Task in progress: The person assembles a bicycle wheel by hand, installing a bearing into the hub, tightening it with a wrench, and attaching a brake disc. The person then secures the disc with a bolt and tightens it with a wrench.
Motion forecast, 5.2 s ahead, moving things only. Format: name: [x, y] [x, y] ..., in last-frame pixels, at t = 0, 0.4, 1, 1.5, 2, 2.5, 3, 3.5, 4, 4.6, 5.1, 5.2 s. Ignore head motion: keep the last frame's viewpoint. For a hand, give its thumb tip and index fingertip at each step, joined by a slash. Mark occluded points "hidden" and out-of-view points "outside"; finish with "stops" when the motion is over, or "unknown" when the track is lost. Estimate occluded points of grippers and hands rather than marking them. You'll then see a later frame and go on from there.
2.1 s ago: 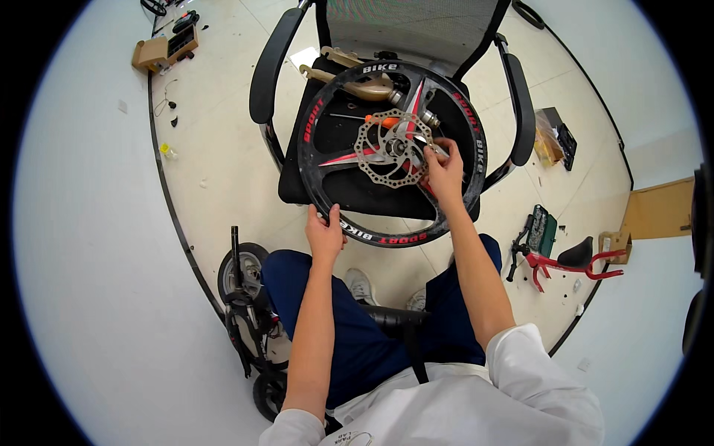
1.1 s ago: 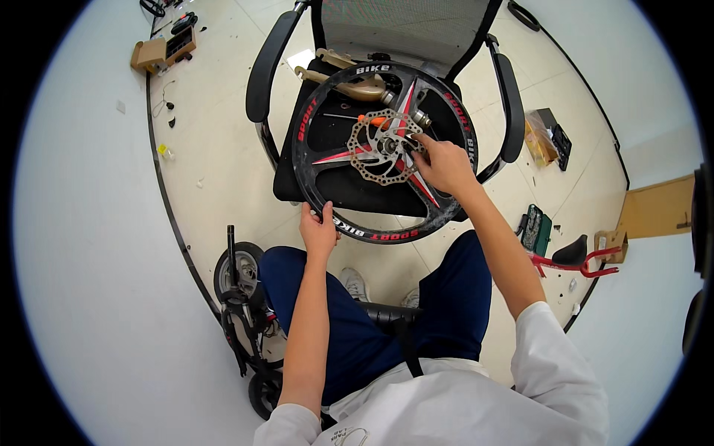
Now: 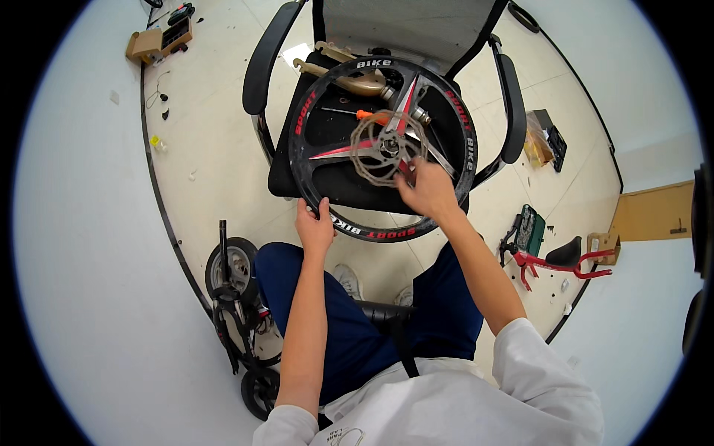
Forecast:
silver perforated brake disc: [388, 147] [387, 147] [391, 143] [397, 143] [386, 147] [383, 147] [386, 157] [383, 206] [393, 208] [426, 157] [397, 252] [413, 229]
left hand: [326, 198]/[319, 202] [325, 198]/[317, 202] [324, 198]/[317, 203] [324, 199]/[317, 203] [324, 198]/[316, 201] [322, 199]/[316, 205] [300, 208]/[292, 215] [355, 212]/[360, 214] [315, 220]/[327, 223] [364, 186]/[375, 187] [402, 254]/[395, 238] [418, 229]/[406, 206]
right hand: [399, 177]/[406, 170] [420, 132]/[426, 131] [422, 132]/[419, 136] [421, 160]/[418, 165] [432, 158]/[433, 158] [410, 136]/[407, 143] [415, 162]/[409, 163] [420, 203]/[403, 202] [439, 190]/[399, 187] [475, 141]/[430, 137] [399, 219]/[382, 242] [414, 193]/[389, 214]

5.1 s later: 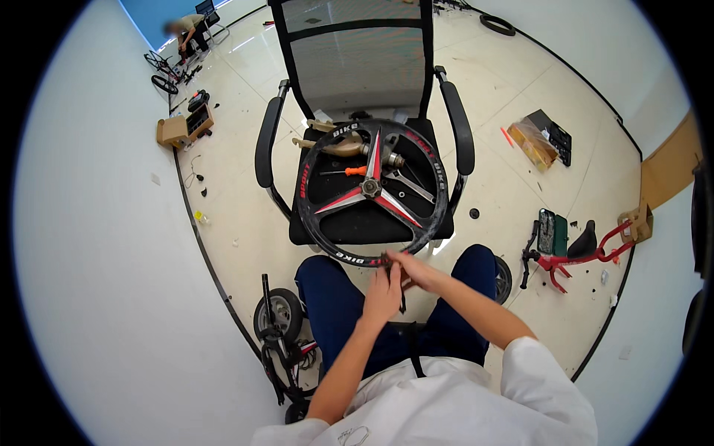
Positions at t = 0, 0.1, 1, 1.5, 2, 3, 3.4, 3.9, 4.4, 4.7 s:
silver perforated brake disc: [393, 273] [394, 250] [413, 293] [402, 292] [429, 179] [330, 223] [331, 183] [336, 179] stops
small dark hex wrench: hidden hidden hidden hidden hidden hidden hidden [414, 167] [408, 171] [407, 185]
left hand: [395, 273]/[389, 263] [393, 248]/[386, 234] [412, 285]/[409, 280] [400, 272]/[397, 265] [380, 209]/[384, 165] [305, 222]/[322, 215] [313, 177]/[325, 176] [333, 191]/[325, 188] [332, 190]/[327, 186] [331, 194]/[312, 185]
right hand: [387, 246]/[382, 268] [386, 222]/[377, 243] [412, 276]/[413, 274] [400, 258]/[390, 266] [458, 167]/[426, 146] [415, 198]/[417, 190] [412, 176]/[419, 172] [415, 165]/[417, 165] [409, 175]/[412, 168] [407, 191]/[409, 186]

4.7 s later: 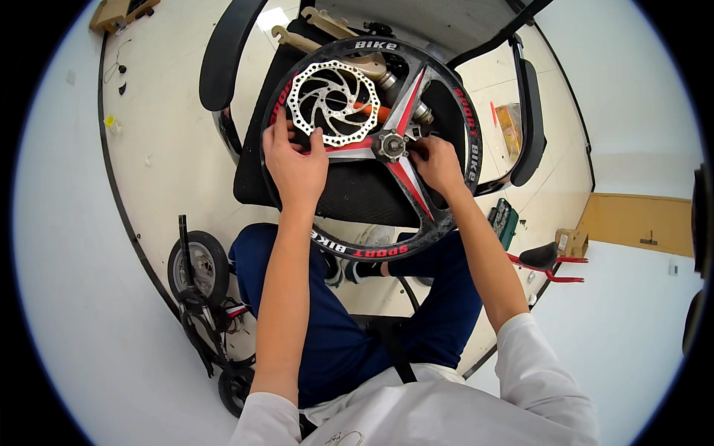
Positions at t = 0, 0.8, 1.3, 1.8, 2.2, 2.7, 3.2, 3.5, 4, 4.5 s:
small dark hex wrench: [414, 143] [415, 138] [412, 140] [414, 139] [411, 139] [412, 140] [415, 124] [425, 150] stops
left hand: [317, 130]/[287, 108] [405, 159]/[393, 129] stops
right hand: [413, 151]/[416, 144] [423, 139]/[421, 135] [421, 142]/[422, 134] [423, 143]/[420, 136] [414, 144]/[419, 140] [416, 144]/[420, 138] [422, 133]/[422, 130] [426, 155]/[428, 161] [417, 157]/[419, 167] [424, 150]/[424, 166]

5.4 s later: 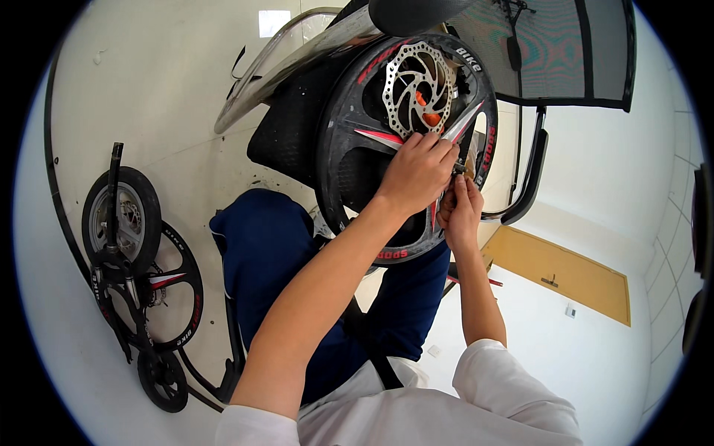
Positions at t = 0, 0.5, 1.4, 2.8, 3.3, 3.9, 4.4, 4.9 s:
small dark hex wrench: [460, 174] [461, 175] [459, 172] [448, 153] [484, 110] [445, 175] [441, 173] [435, 172]
left hand: [447, 176]/[453, 149] [447, 175]/[453, 149] [443, 176]/[451, 149] [438, 178]/[447, 150] [436, 174]/[446, 148] [429, 174]/[448, 147] stops
right hand: [460, 175]/[453, 189] [462, 176]/[451, 188] [450, 177]/[452, 180] [452, 161]/[455, 150] [482, 129]/[482, 128] [441, 178]/[435, 182] [436, 171]/[425, 183] [433, 175]/[427, 177]

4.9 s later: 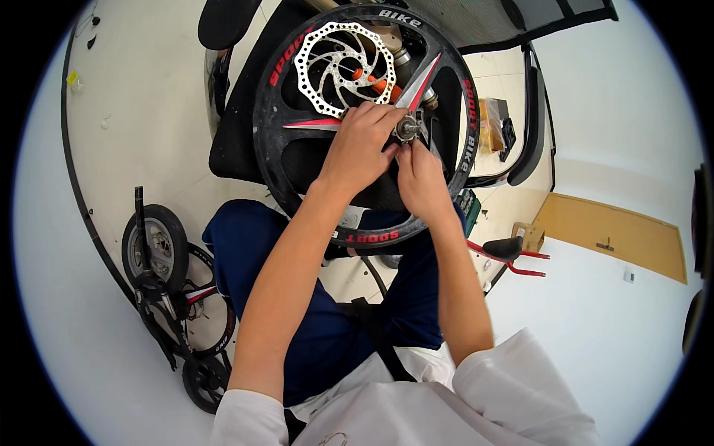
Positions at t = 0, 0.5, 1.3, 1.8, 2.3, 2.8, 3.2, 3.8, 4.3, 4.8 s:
small dark hex wrench: [406, 143] [414, 144] [413, 148] [411, 150] [409, 150] [405, 149] [418, 158] [420, 151] [407, 135] [405, 134]
right hand: [402, 146]/[402, 151] [412, 151]/[419, 149] [417, 151]/[403, 157] [414, 153]/[400, 157] [412, 150]/[394, 156] [404, 154]/[392, 158] [424, 158]/[421, 161] [424, 153]/[416, 167] [406, 136]/[399, 144] [404, 139]/[403, 135]

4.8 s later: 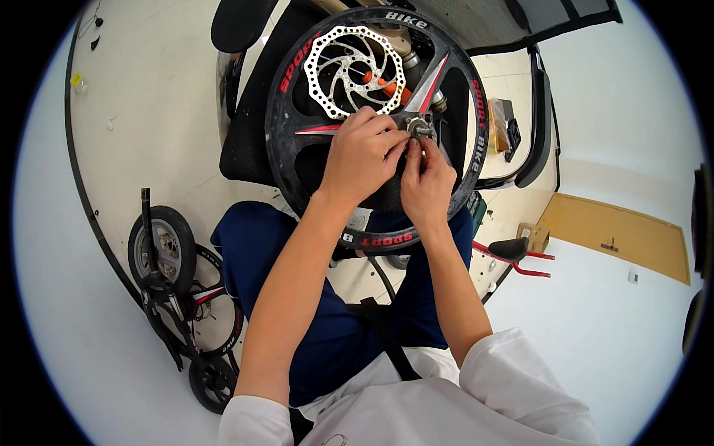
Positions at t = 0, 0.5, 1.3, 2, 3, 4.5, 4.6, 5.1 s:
small dark hex wrench: [415, 137] [414, 142] [399, 156] [404, 156] [429, 158] [432, 154] [435, 150] [419, 153]
left hand: [399, 142]/[405, 133] [400, 140]/[405, 131] [397, 139]/[403, 132] [399, 141]/[406, 132] [411, 152]/[415, 140] [410, 155]/[412, 147] [411, 155]/[413, 146] [399, 149]/[401, 135]
right hand: [414, 142]/[413, 138] [417, 145]/[396, 149] [395, 160]/[375, 173] [405, 163]/[382, 177] [431, 167]/[424, 178] [445, 159]/[442, 157] [448, 156]/[445, 153] [427, 160]/[418, 162]

